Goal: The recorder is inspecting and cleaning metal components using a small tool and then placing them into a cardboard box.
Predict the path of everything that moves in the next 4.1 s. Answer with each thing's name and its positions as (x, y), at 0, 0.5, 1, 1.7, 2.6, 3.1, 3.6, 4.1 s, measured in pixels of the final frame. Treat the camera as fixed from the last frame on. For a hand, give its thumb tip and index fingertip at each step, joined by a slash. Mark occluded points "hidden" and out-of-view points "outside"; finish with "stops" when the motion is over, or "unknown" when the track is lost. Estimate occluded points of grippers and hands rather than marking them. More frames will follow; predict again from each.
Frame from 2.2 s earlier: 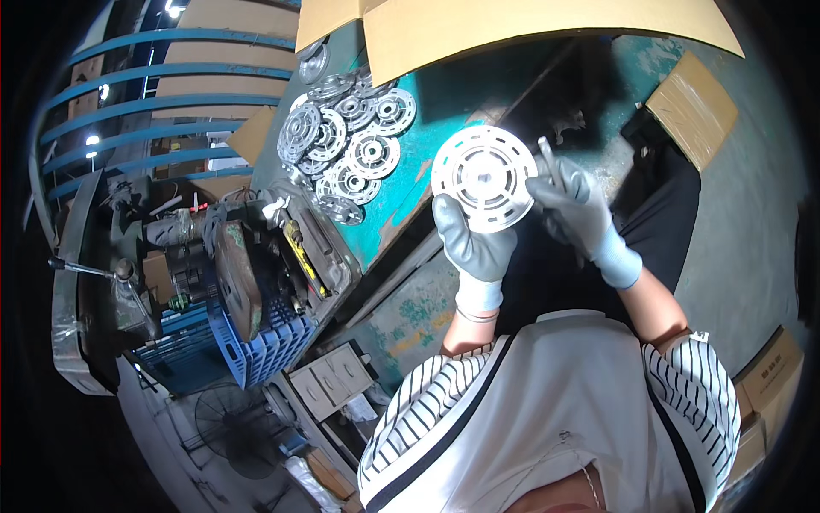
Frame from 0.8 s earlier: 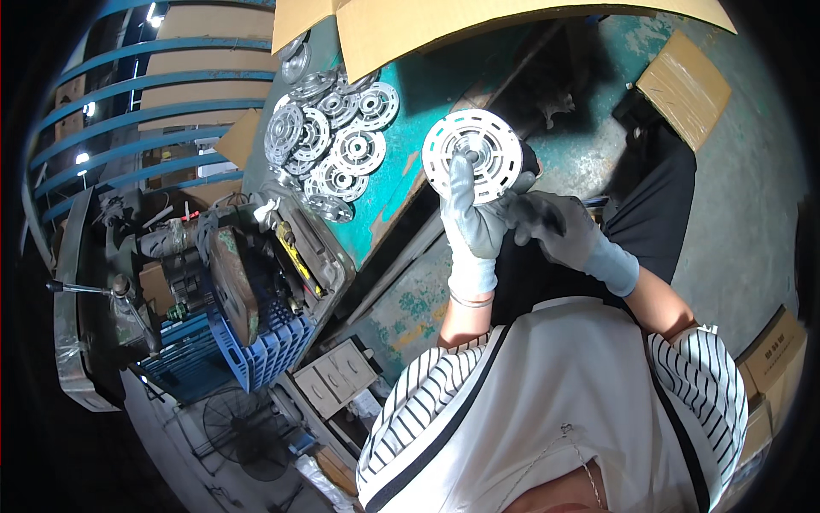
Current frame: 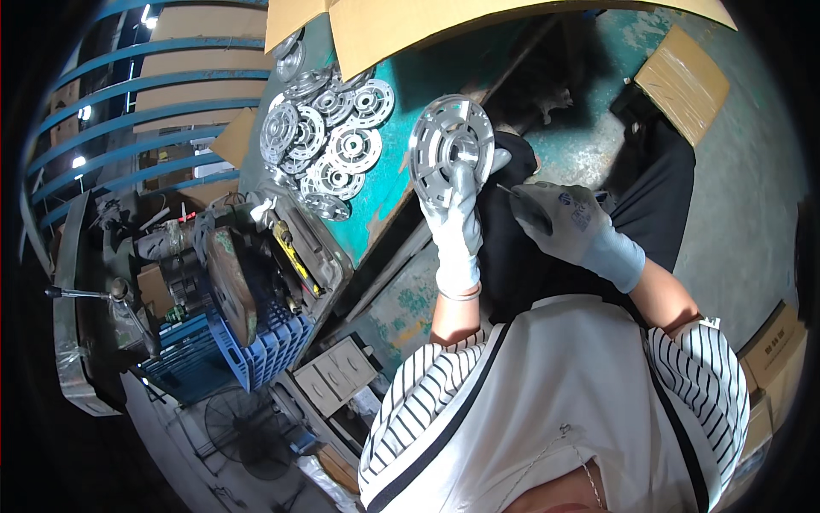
slotted silver metal disc: (452, 150) (461, 167) (456, 153) (347, 160) (354, 146) stops
slotted silver metal disc: hidden hidden hidden hidden hidden outside (481, 169) (479, 170)
thin metal scraper tool: (525, 205) (541, 141) (516, 214) (545, 178) hidden hidden (560, 128) (555, 133)
left hand: (469, 183)/(444, 158) (442, 186)/(440, 147) (467, 172)/(452, 145) (368, 168)/(335, 152) (368, 142)/(315, 128) (396, 156)/(418, 102) (409, 174)/(461, 136) (421, 201)/(455, 155)
right hand: (518, 213)/(519, 197) (521, 169)/(521, 155) (506, 220)/(508, 221) (540, 178)/(531, 190) unknown

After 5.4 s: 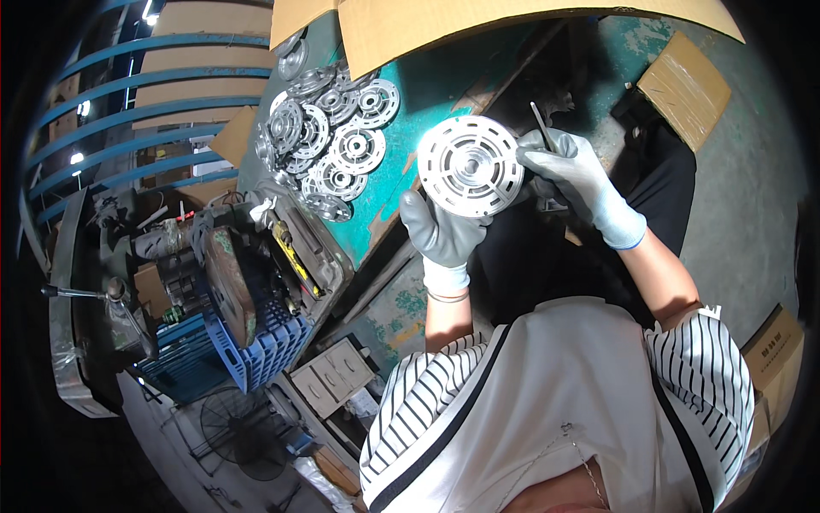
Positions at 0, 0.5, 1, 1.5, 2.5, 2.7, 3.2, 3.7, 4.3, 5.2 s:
slotted silver metal disc: (470, 167) (472, 165) (476, 173) (479, 157) (472, 147) (472, 145) (464, 149) (487, 151) (471, 136) (454, 136)
thin metal scraper tool: (543, 130) (543, 129) (546, 128) (558, 110) (524, 202) (529, 201) (547, 188) (545, 144) (532, 197) (546, 179)
left hand: (401, 197)/(447, 146) (387, 189)/(452, 141) (388, 192)/(458, 146) (453, 159)/(476, 137) (462, 154)/(469, 132) (452, 155)/(469, 131) (451, 163)/(450, 139) (449, 190)/(466, 147) (484, 156)/(480, 126) (464, 158)/(451, 128)
right hand: (525, 151)/(520, 154) (525, 152)/(518, 148) (525, 158)/(520, 149) (552, 130)/(535, 126) (526, 211)/(515, 204) (530, 213)/(511, 195) (536, 196)/(520, 188) (527, 164)/(517, 137) (518, 198)/(511, 205) (542, 180)/(528, 175)

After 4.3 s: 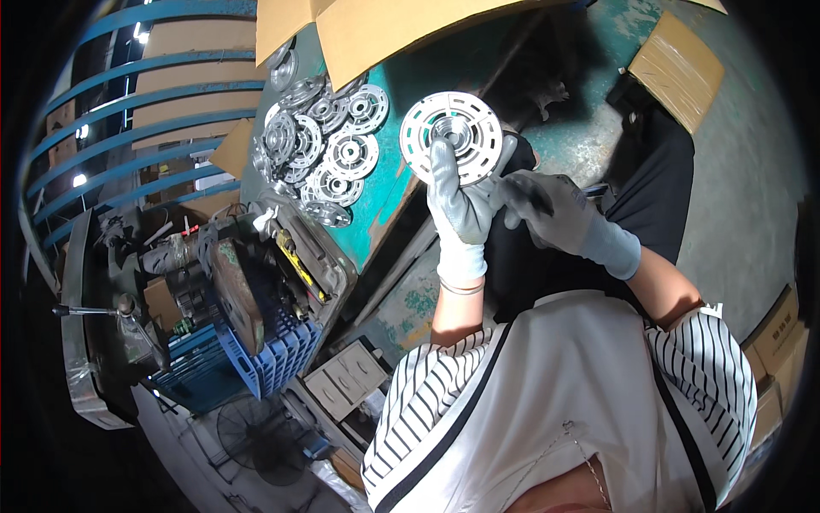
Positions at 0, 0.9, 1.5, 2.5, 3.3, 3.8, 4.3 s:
slotted silver metal disc: (451, 139) (438, 138) (277, 131) (276, 140) stops
slotted silver metal disc: hidden hidden hidden (374, 6) outside (459, 133) (473, 146)
thin metal scraper tool: (520, 194) (533, 174) (550, 166) (574, 133) (593, 129) (542, 91) (540, 114)
left hand: (466, 157)/(462, 126) (451, 159)/(435, 131) (308, 121)/(259, 120) outside outside (472, 164)/(472, 133) (494, 175)/(498, 163)
right hand: (505, 195)/(500, 203) (529, 175)/(515, 172) (540, 167)/(529, 169) (575, 143)/(559, 132) (584, 142)/(570, 129) (537, 106)/(517, 102) (538, 128)/(522, 119)

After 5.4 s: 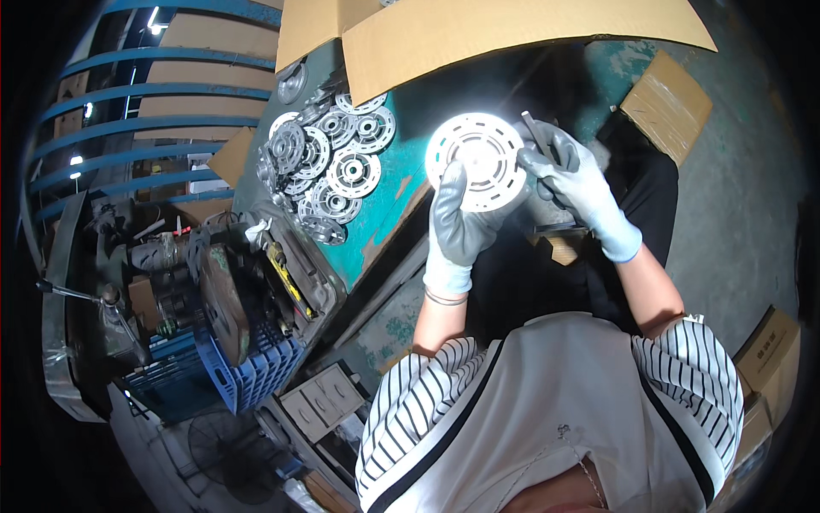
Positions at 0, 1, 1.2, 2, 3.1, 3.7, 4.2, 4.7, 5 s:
slotted silver metal disc: (477, 163) (471, 147) (494, 154) (477, 156) (482, 160) (480, 161) (479, 158) (477, 162) (486, 167)
thin metal scraper tool: (538, 137) (535, 204) (547, 160) (533, 217) (532, 214) (534, 215) (531, 217) (553, 194) (552, 174)
left hand: (447, 168)/(475, 145) (492, 180)/(471, 151) (492, 185)/(480, 153) (474, 167)/(471, 142) (472, 166)/(481, 142) (469, 170)/(474, 145) (490, 190)/(479, 167) (436, 178)/(464, 140) (408, 196)/(470, 151)
right hand: (529, 155)/(521, 141) (530, 210)/(520, 201) (532, 179)/(528, 163) (534, 223)/(516, 214) (533, 218)/(516, 207) (529, 223)/(520, 202) (532, 223)/(524, 205) (540, 212)/(530, 188) (535, 188)/(533, 163)

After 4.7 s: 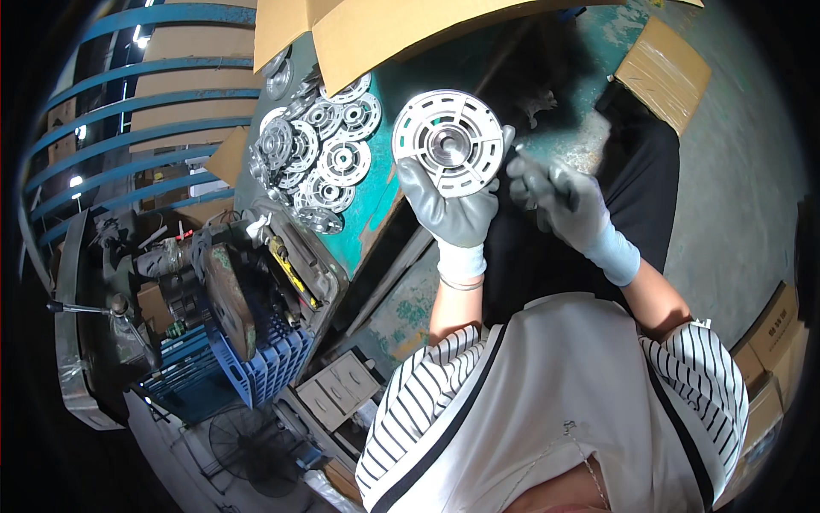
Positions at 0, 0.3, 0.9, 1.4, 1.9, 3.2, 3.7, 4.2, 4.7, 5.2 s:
slotted silver metal disc: (448, 144) (462, 148) (469, 149) (400, 138) (310, 111) stops
slotted silver metal disc: hidden hidden hidden hidden hidden (433, 125) (467, 141) (469, 154) (463, 156) (462, 158)
thin metal scraper tool: (537, 169) (533, 148) (538, 147) (551, 145) (559, 143) (547, 134) (539, 133) (529, 137) (525, 139) (521, 143)
left hand: (409, 165)/(435, 122) (388, 184)/(448, 132) (506, 178)/(478, 138) (410, 138)/(373, 116) (280, 36)/(222, 32) (360, 141)/(405, 100) (397, 152)/(446, 115) (392, 168)/(445, 126) (388, 170)/(443, 128) (396, 172)/(445, 134)
right hand: (525, 188)/(513, 165) (515, 164)/(513, 139) (520, 171)/(519, 143) (540, 159)/(536, 141) (551, 160)/(544, 132) (540, 144)/(521, 130) (537, 147)/(524, 145) (529, 153)/(516, 147) (525, 158)/(513, 154) (522, 162)/(511, 160)

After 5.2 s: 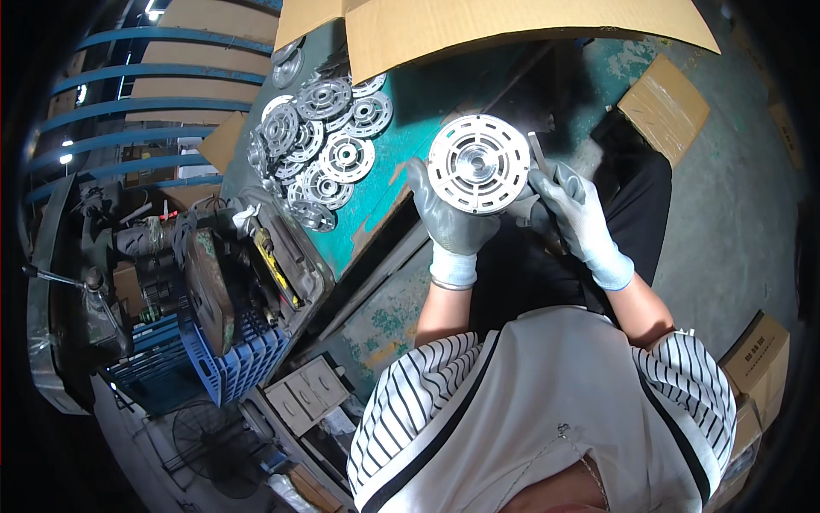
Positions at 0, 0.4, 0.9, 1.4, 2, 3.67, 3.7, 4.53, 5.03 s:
slotted silver metal disc: (479, 164) (477, 163) (477, 166) (479, 165) (474, 162) (492, 179) (482, 168) (465, 145) (469, 146)
thin metal scraper tool: (539, 156) (537, 158) (538, 162) (542, 159) (524, 166) (528, 113) (543, 97) (516, 205) (521, 202)
left hand: (411, 169)/(464, 139) (413, 170)/(463, 141) (413, 165)/(457, 137) (414, 165)/(462, 137) (414, 168)/(462, 138) (456, 165)/(493, 149) (448, 157)/(486, 141) (437, 150)/(462, 129) (449, 149)/(470, 129)
right hand: (540, 175)/(526, 172) (536, 174)/(524, 169) (522, 183)/(518, 168) (524, 180)/(521, 170) (520, 179)/(506, 174) (542, 146)/(523, 116) (549, 128)/(534, 102) (513, 220)/(497, 203) (518, 214)/(505, 194)

